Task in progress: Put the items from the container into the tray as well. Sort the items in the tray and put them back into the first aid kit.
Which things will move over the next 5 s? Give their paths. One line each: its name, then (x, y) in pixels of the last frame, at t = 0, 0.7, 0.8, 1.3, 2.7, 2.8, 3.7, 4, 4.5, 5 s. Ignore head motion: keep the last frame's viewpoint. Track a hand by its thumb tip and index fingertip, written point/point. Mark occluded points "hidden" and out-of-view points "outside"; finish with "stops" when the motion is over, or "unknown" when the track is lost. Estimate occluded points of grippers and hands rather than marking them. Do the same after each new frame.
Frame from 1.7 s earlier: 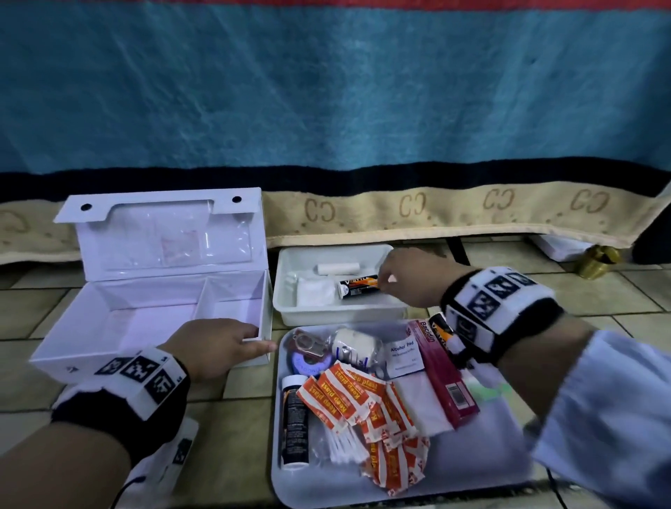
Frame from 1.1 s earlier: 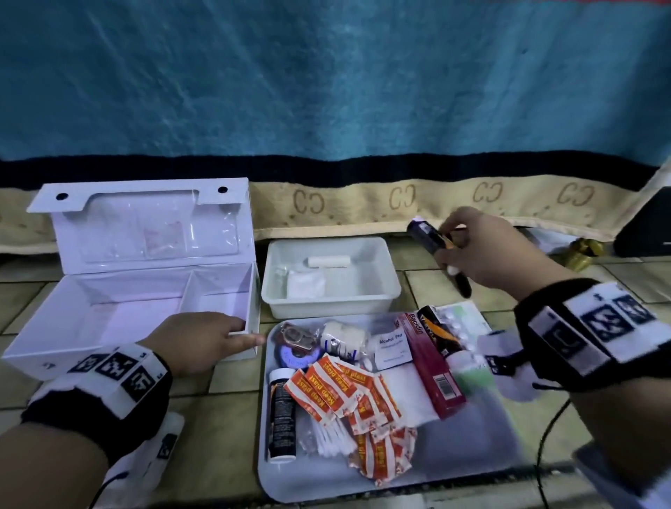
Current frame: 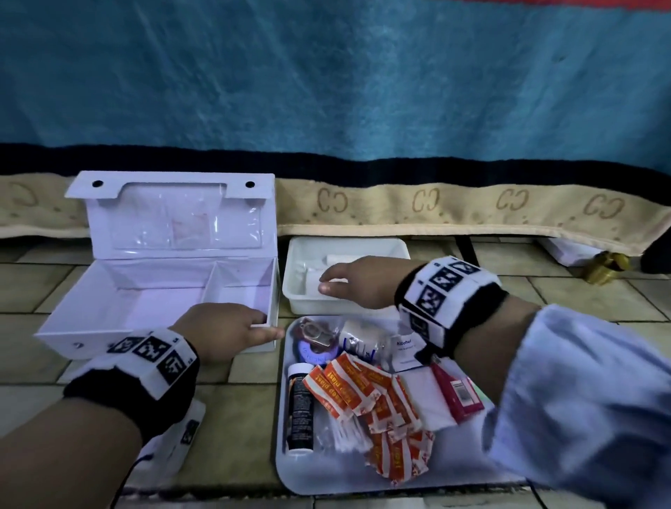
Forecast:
black and orange tube with white cap: (300, 408) (300, 408) (300, 408) (300, 408) (300, 408) (300, 408) (300, 408) (300, 408) (295, 402) (307, 349)
white gauze pad packet: (317, 282) (370, 243) (404, 292) (427, 341) (430, 347) stops
small white gauze roll: (340, 258) (340, 258) (340, 258) (340, 258) (365, 231) (403, 248) (408, 375) (414, 381) stops
left hand: (284, 329)/(247, 341) (285, 330)/(246, 340) (284, 329)/(245, 339) (283, 328)/(245, 340) (285, 330)/(246, 340) (285, 331)/(246, 340) (286, 330)/(261, 324) (316, 370)/(293, 320) (319, 462)/(312, 342) (349, 423)/(312, 298)
right hand: (318, 285)/(325, 281) (385, 241)/(393, 262) (421, 278)/(437, 304) (433, 341)/(462, 343) (367, 234)/(352, 224) (404, 260)/(400, 241) (422, 396)/(418, 392) (432, 393)/(432, 395) (473, 383)/(471, 383) (474, 328)/(488, 316)

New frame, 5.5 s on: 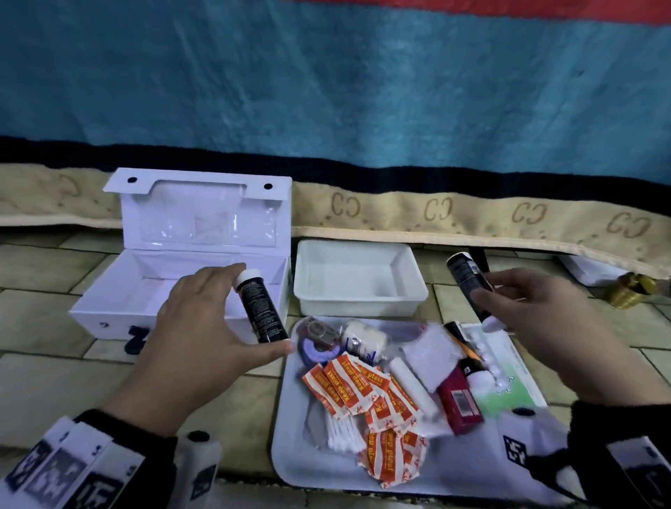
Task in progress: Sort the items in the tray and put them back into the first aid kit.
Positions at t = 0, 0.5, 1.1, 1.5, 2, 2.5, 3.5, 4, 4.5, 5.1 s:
black and orange tube with white cap: (474, 288) (202, 266) (159, 297) (151, 310) (158, 304) (163, 302) (161, 302) (161, 298) hidden hidden
black and orange tube with white cap: (261, 309) (128, 279) (136, 315) (130, 317) (147, 315) (152, 314) (150, 313) (157, 310) hidden hidden
pink ointment box: (457, 397) hidden hidden hidden hidden hidden hidden hidden hidden (469, 390)
left hand: (294, 349)/(251, 264) (148, 294)/(113, 234) (133, 293)/(125, 295) (110, 356)/(116, 313) (106, 313)/(139, 301) (108, 311)/(142, 302) (117, 313)/(140, 298) (121, 309)/(145, 298) (226, 286)/(235, 273) (495, 417)/(487, 322)
right hand: (470, 292)/(470, 284) (196, 262)/(201, 257) (160, 277)/(159, 276) (163, 298)/(145, 294) (177, 300)/(169, 293) (179, 299)/(175, 292) (170, 305)/(169, 292) (181, 290)/(186, 281) (340, 299)/(342, 286) (482, 369)/(492, 355)

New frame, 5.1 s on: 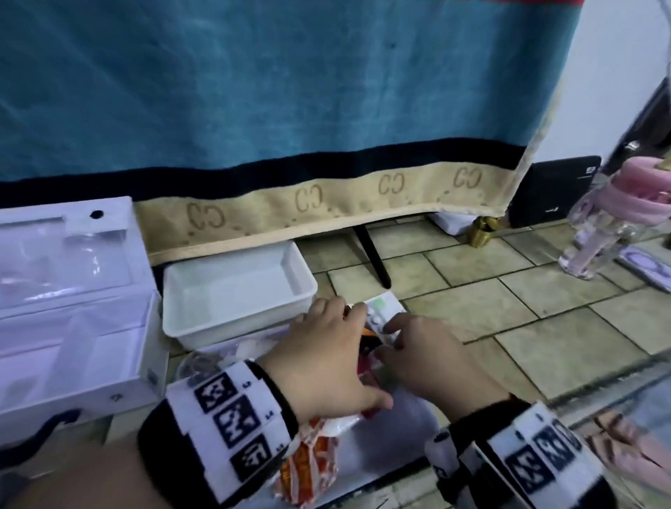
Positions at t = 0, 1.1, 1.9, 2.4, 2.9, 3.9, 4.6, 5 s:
black and orange tube with white cap: (370, 339) (375, 318) (231, 256) outside outside outside outside outside
pink ointment box: (366, 373) (355, 331) (91, 289) outside outside outside outside outside
left hand: (391, 391)/(369, 299) (392, 378)/(363, 244) (132, 345)/(85, 251) outside outside outside outside outside
right hand: (377, 345)/(385, 327) (378, 320)/(389, 334) (227, 273)/(225, 288) outside outside outside outside outside

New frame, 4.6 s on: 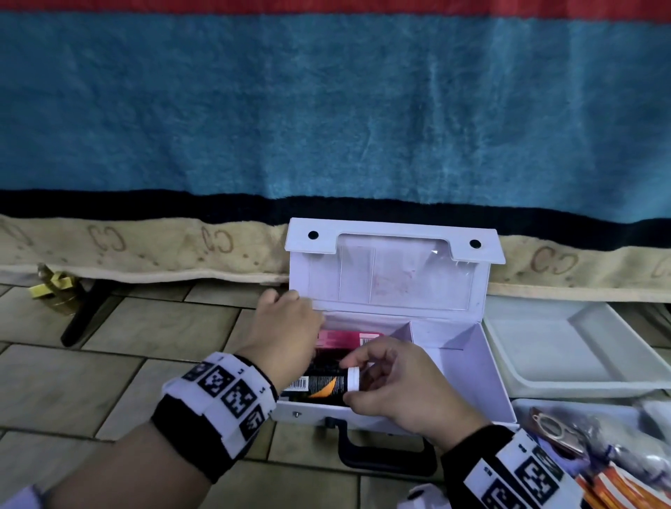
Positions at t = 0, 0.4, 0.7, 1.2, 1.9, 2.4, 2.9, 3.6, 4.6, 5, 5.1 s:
pink ointment box: (342, 340) (328, 350) (330, 349) (335, 349) (341, 355) (342, 352) (355, 355) hidden (348, 359) stops
blue tape roll: (561, 453) (561, 453) (561, 453) (561, 453) (561, 453) (561, 453) (561, 453) (561, 453) (564, 450) (554, 438) (564, 430)
small folding scissors in clear packet: (559, 432) (559, 432) (559, 432) (559, 432) (559, 432) (559, 432) (559, 432) (559, 432) (575, 408) (537, 385) (529, 370)
left hand: (316, 336)/(326, 320) (297, 339)/(331, 330) (292, 340)/(331, 334) (324, 349)/(337, 337) (326, 344)/(336, 334) (322, 345)/(335, 343) (331, 339)/(355, 333) (563, 416)/(559, 381) (542, 387)/(545, 392) (517, 371)/(504, 372) (516, 365)/(491, 363)
right hand: (345, 399)/(340, 371) (334, 398)/(337, 363) (331, 397)/(338, 370) (339, 385)/(345, 356) (384, 354)/(354, 341) (370, 361)/(355, 353) (384, 355)/(359, 341) (619, 463)/(622, 452) (590, 450)/(594, 422) (565, 449)/(561, 417) (563, 448)/(567, 407)

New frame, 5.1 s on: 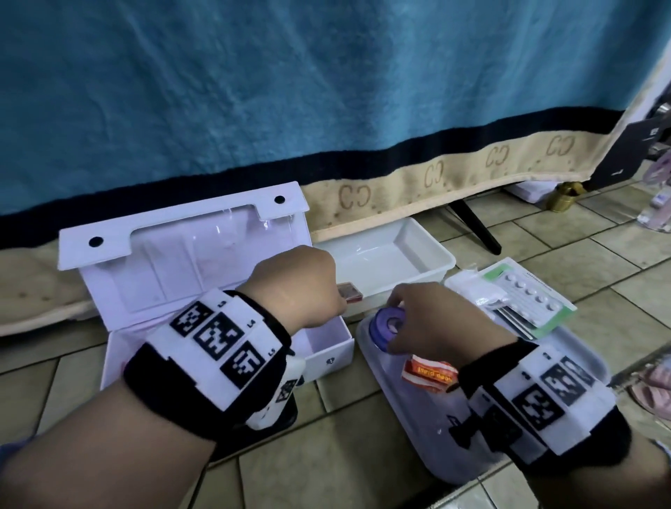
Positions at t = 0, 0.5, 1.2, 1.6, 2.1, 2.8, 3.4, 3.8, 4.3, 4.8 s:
black and orange tube with white cap: (173, 392) (173, 392) (173, 392) (171, 393) (181, 390) (183, 389) (175, 389) (139, 353) (142, 354) (162, 398)
pink ointment box: (156, 359) (156, 359) (156, 359) (156, 359) (156, 359) (156, 359) (156, 359) (170, 352) (191, 348) (170, 352)
blue tape roll: (389, 327) (247, 334) (222, 375) (222, 375) (222, 375) hidden hidden hidden hidden hidden
small folding scissors in clear packet: (347, 293) (191, 307) (164, 346) (231, 336) (242, 361) (237, 367) stops
left hand: (337, 293)/(313, 300) (190, 313)/(161, 329) (161, 353)/(141, 366) (192, 373)/(182, 315) (174, 395)/(171, 360) (177, 393)/(184, 332) (180, 385)/(169, 360) (145, 356)/(133, 340) (142, 361)/(140, 317) (168, 366)/(158, 349)
right hand: (389, 342)/(389, 309) (239, 356)/(238, 309) (239, 337)/(220, 298) (236, 346)/(229, 320) (238, 363)/(237, 340) (221, 377)/(227, 314) (224, 379)/(219, 342) (227, 375)/(214, 333) (223, 374)/(186, 327) (215, 383)/(184, 330)

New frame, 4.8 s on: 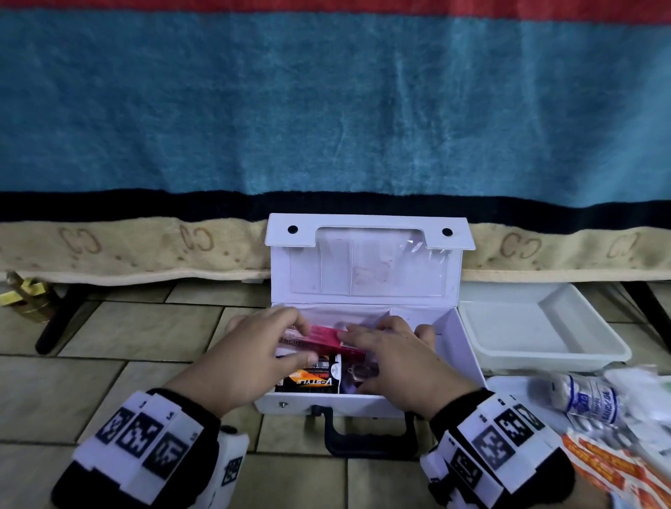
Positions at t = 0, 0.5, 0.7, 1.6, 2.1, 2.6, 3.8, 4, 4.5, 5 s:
silver blister pack of oval pills: (591, 426) (591, 426) (591, 426) hidden hidden hidden (623, 337) (524, 291) (242, 293) (240, 289)
blister pack of round pills: hidden hidden hidden outside outside outside outside (626, 329) (328, 309) (306, 316)
left hand: (321, 352)/(315, 333) (306, 331)/(311, 331) (299, 332)/(312, 327) (473, 364)/(470, 367) (641, 430)/(629, 408) (643, 425)/(618, 407) (606, 323)/(599, 316) (511, 276)/(506, 277) (228, 287)/(224, 292) (227, 280)/(227, 284)
right hand: (343, 380)/(328, 323) (347, 380)/(331, 325) (347, 378)/(331, 326) (595, 429)/(591, 398) outside outside outside (644, 343)/(647, 345) (358, 292)/(349, 299) (340, 293)/(330, 306)

